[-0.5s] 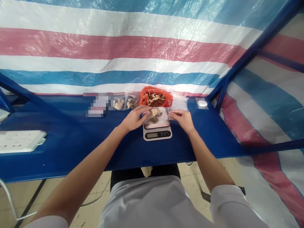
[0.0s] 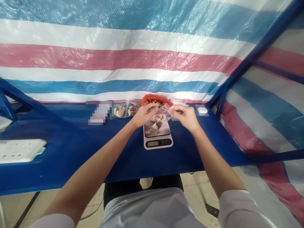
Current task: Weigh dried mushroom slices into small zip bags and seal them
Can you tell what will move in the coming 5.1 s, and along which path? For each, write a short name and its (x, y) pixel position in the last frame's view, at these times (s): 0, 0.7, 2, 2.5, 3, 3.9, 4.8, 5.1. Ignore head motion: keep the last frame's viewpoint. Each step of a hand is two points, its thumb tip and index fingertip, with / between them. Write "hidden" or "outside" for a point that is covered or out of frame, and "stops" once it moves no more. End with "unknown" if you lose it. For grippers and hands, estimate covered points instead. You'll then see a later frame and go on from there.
left hand: (160, 109)/(161, 107) (153, 104)/(154, 107) (148, 107)/(148, 109) (148, 108)/(148, 110) (150, 109)/(150, 112) (152, 111)/(152, 113) (154, 111)/(153, 112) (155, 111)/(154, 113)
right hand: (171, 111)/(169, 110) (162, 103)/(162, 101) (163, 105)/(162, 108) (164, 106)/(163, 110) (162, 106)/(160, 110) (160, 108)/(159, 111) (156, 112)/(157, 114) (158, 112)/(158, 115)

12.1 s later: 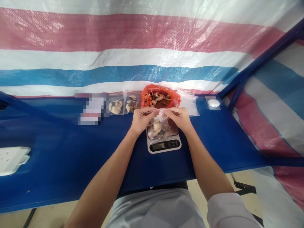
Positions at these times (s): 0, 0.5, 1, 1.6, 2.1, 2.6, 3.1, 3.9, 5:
clear zip bag filled with mushroom slices: (160, 125) (157, 126) (151, 122) (123, 104) (109, 103) (110, 101) (110, 102) (110, 103) (113, 104)
left hand: (160, 111)/(158, 110) (156, 109)/(156, 111) (144, 103)/(145, 105) (112, 100)/(109, 96) (108, 108)/(109, 101) (115, 110)/(117, 101) (111, 108)/(114, 100) (116, 109)/(118, 102) (142, 125)/(141, 114)
right hand: (164, 111)/(162, 114) (166, 110)/(165, 112) (158, 112)/(157, 109) (125, 94)/(126, 97) (108, 92)/(110, 95) (119, 100)/(119, 94) (115, 108)/(114, 102) (127, 106)/(123, 105) (180, 121)/(177, 115)

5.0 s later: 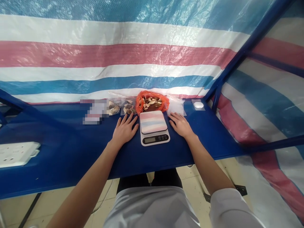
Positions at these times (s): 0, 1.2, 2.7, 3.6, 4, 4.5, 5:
empty clear zip bag: (176, 106) (175, 106) (155, 111) (137, 108) (139, 109) (144, 108) (141, 111)
left hand: (137, 125)/(137, 116) (137, 125)/(138, 117) (149, 107)/(150, 107) (133, 101)/(133, 100) (137, 98)/(136, 98) (141, 99)/(140, 96) (137, 102)/(138, 101)
right hand: (170, 121)/(167, 116) (170, 112)/(168, 110) (158, 100)/(159, 101) (146, 93)/(143, 96) (141, 99)/(141, 99) (144, 97)/(143, 97) (144, 97)/(143, 96)

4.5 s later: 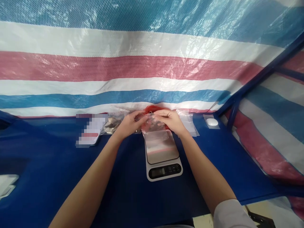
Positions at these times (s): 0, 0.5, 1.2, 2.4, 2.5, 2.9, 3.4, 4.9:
empty clear zip bag: (153, 129) (150, 133) (141, 136) (147, 134) (147, 135) (146, 136) (149, 132) (152, 130)
left hand: (150, 118)/(148, 113) (145, 121)/(145, 119) (144, 121)/(145, 116) (151, 120)/(148, 128) (151, 121)/(148, 128) (148, 126)/(142, 130) (154, 126)/(152, 120) (157, 128)/(152, 111)
right hand: (154, 117)/(152, 114) (153, 116)/(152, 113) (152, 117)/(151, 119) (149, 124)/(149, 125) (149, 125)/(150, 125) (154, 123)/(154, 123) (153, 123)/(153, 125) (156, 121)/(155, 123)

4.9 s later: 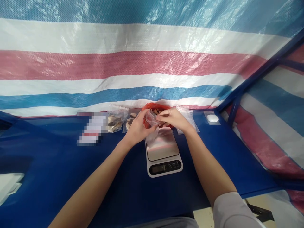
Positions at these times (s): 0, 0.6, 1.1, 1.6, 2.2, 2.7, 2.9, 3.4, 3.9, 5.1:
left hand: (157, 126)/(152, 109) (162, 129)/(154, 105) (157, 127)/(152, 108) (158, 128)/(153, 109) (152, 118)/(150, 112) (147, 120)/(148, 115) (157, 132)/(154, 109) (161, 132)/(154, 112) (161, 132)/(156, 112) (155, 129)/(155, 113)
right hand: (155, 119)/(155, 120) (154, 119)/(154, 119) (158, 113)/(156, 112) (155, 118)/(154, 120) (158, 117)/(157, 119) (157, 121)/(160, 126) (156, 123)/(159, 128) (156, 121)/(154, 122) (154, 124)/(159, 127) (155, 120)/(158, 127)

